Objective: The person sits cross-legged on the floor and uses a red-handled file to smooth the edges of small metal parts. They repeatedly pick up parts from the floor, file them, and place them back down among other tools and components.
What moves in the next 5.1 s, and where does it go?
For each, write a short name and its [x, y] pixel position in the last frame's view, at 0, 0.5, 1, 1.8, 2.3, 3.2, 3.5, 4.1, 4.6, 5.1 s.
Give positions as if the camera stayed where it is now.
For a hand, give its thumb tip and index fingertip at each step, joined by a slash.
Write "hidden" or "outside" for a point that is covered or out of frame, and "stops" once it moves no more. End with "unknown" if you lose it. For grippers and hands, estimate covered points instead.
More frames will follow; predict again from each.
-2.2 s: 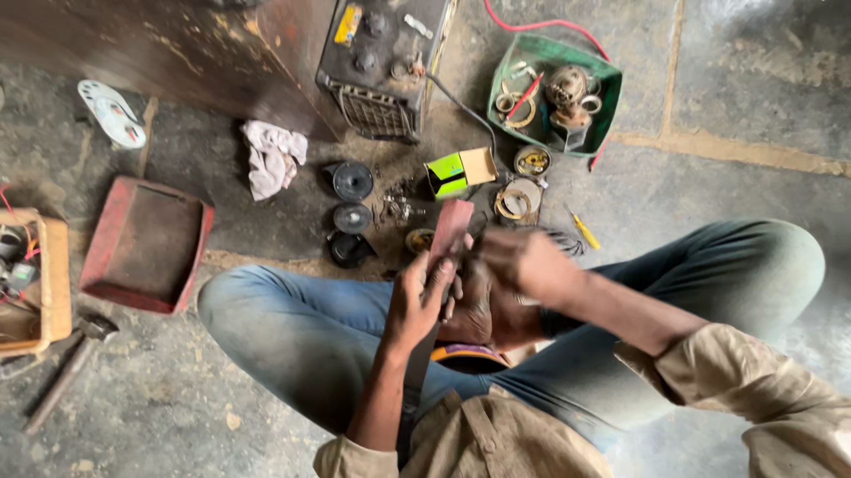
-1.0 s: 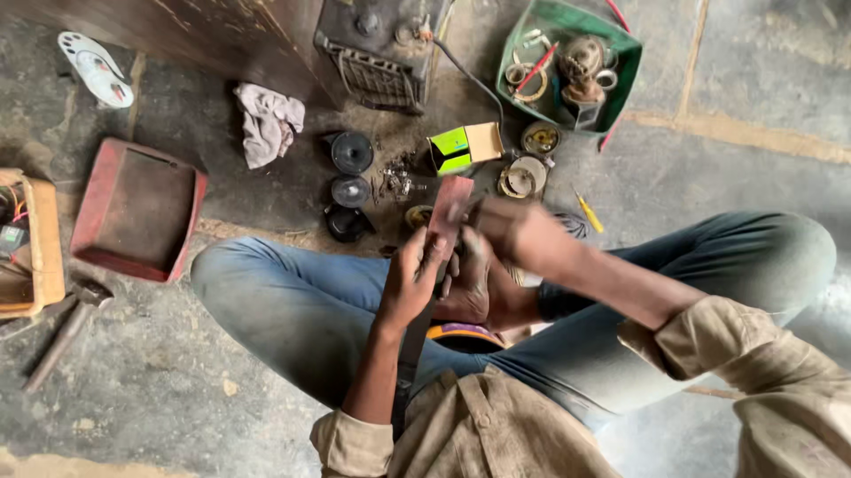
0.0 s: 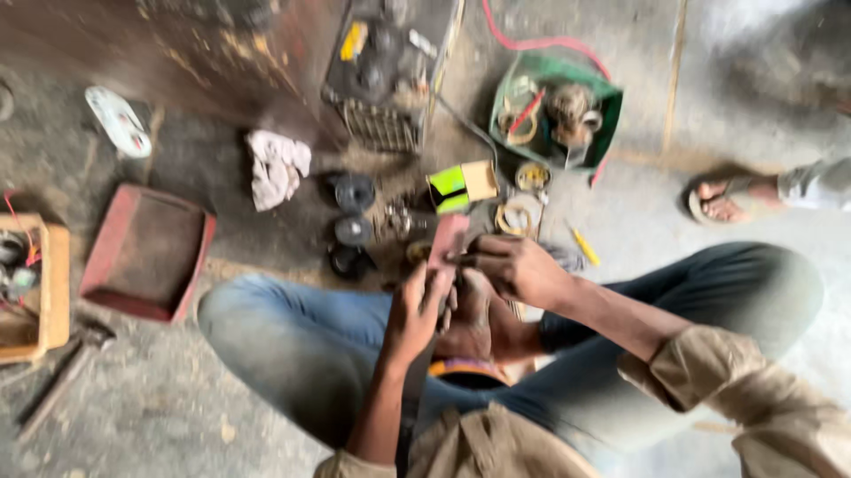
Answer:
small flat metal strip: [453, 258] [460, 229] [461, 227] [454, 264] [456, 266] [459, 268] [472, 250] [504, 207] [491, 250] [491, 235]
left hand: [442, 276]/[450, 284] [443, 271]/[437, 260] [442, 271]/[448, 282] [432, 270]/[450, 270] [433, 272]/[447, 278] [437, 267]/[444, 267] [438, 268]/[451, 278] stops
right hand: [500, 280]/[475, 254] [488, 272]/[460, 247] [490, 280]/[480, 267] [493, 275]/[477, 262] [491, 277]/[475, 260] [488, 281]/[471, 266] [500, 259]/[485, 238] [521, 214]/[506, 213] [504, 244]/[506, 241] [503, 240]/[486, 225]

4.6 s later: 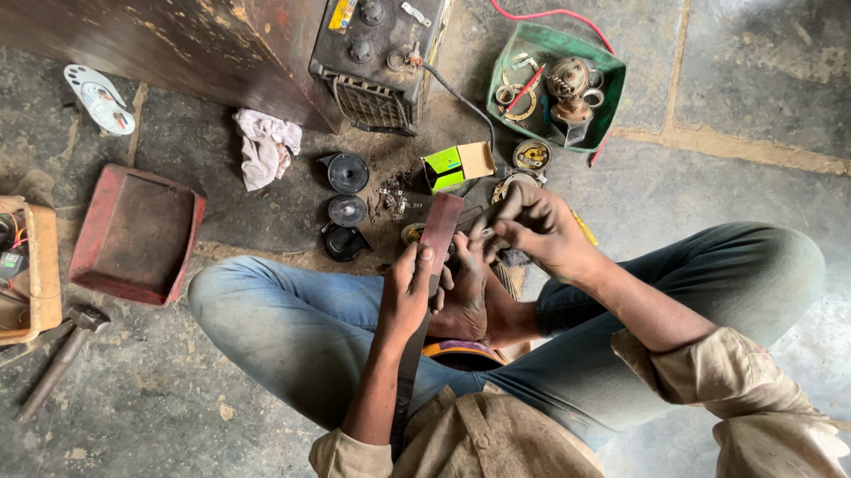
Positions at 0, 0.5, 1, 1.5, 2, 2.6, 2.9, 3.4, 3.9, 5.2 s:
small flat metal strip: [487, 232] [487, 217] [459, 235] [451, 252] [464, 235] [457, 241] [466, 228] [470, 213] [484, 199] [497, 236]
left hand: [430, 249]/[446, 256] [430, 249]/[447, 256] [434, 254]/[447, 263] [446, 260]/[451, 270] [445, 261]/[447, 273] [445, 269]/[430, 248] [444, 263]/[447, 265] [444, 261]/[445, 269] [443, 258]/[445, 271] [436, 256]/[446, 262]
right hand: [499, 227]/[502, 224] [499, 223]/[481, 207] [468, 238]/[464, 241] [466, 248]/[472, 249] [476, 229]/[477, 228] [470, 227]/[469, 227] [478, 228]/[481, 221] [474, 233]/[470, 238] [485, 220]/[486, 226] [504, 241]/[523, 252]

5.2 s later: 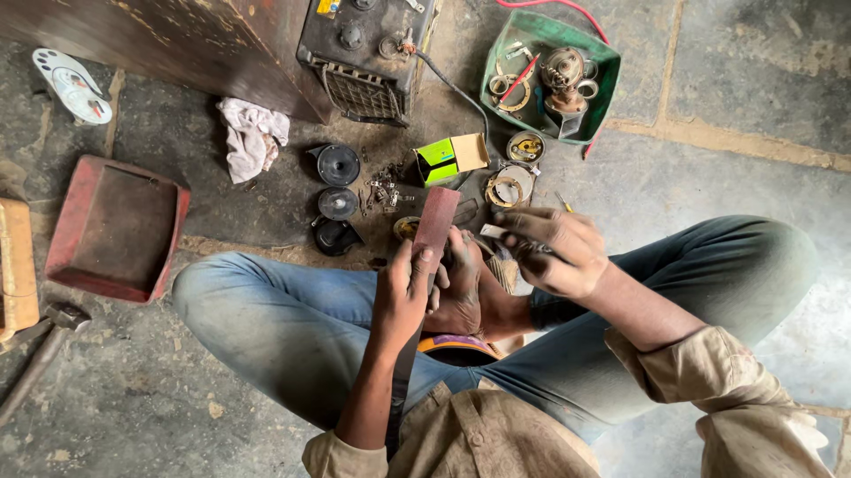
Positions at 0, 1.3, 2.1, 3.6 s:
small flat metal strip: [493, 231] [474, 227] [454, 240] [449, 250]
right hand: [500, 236]/[520, 246] [487, 235]/[490, 225] [463, 236]/[463, 232] [463, 250]/[464, 246]

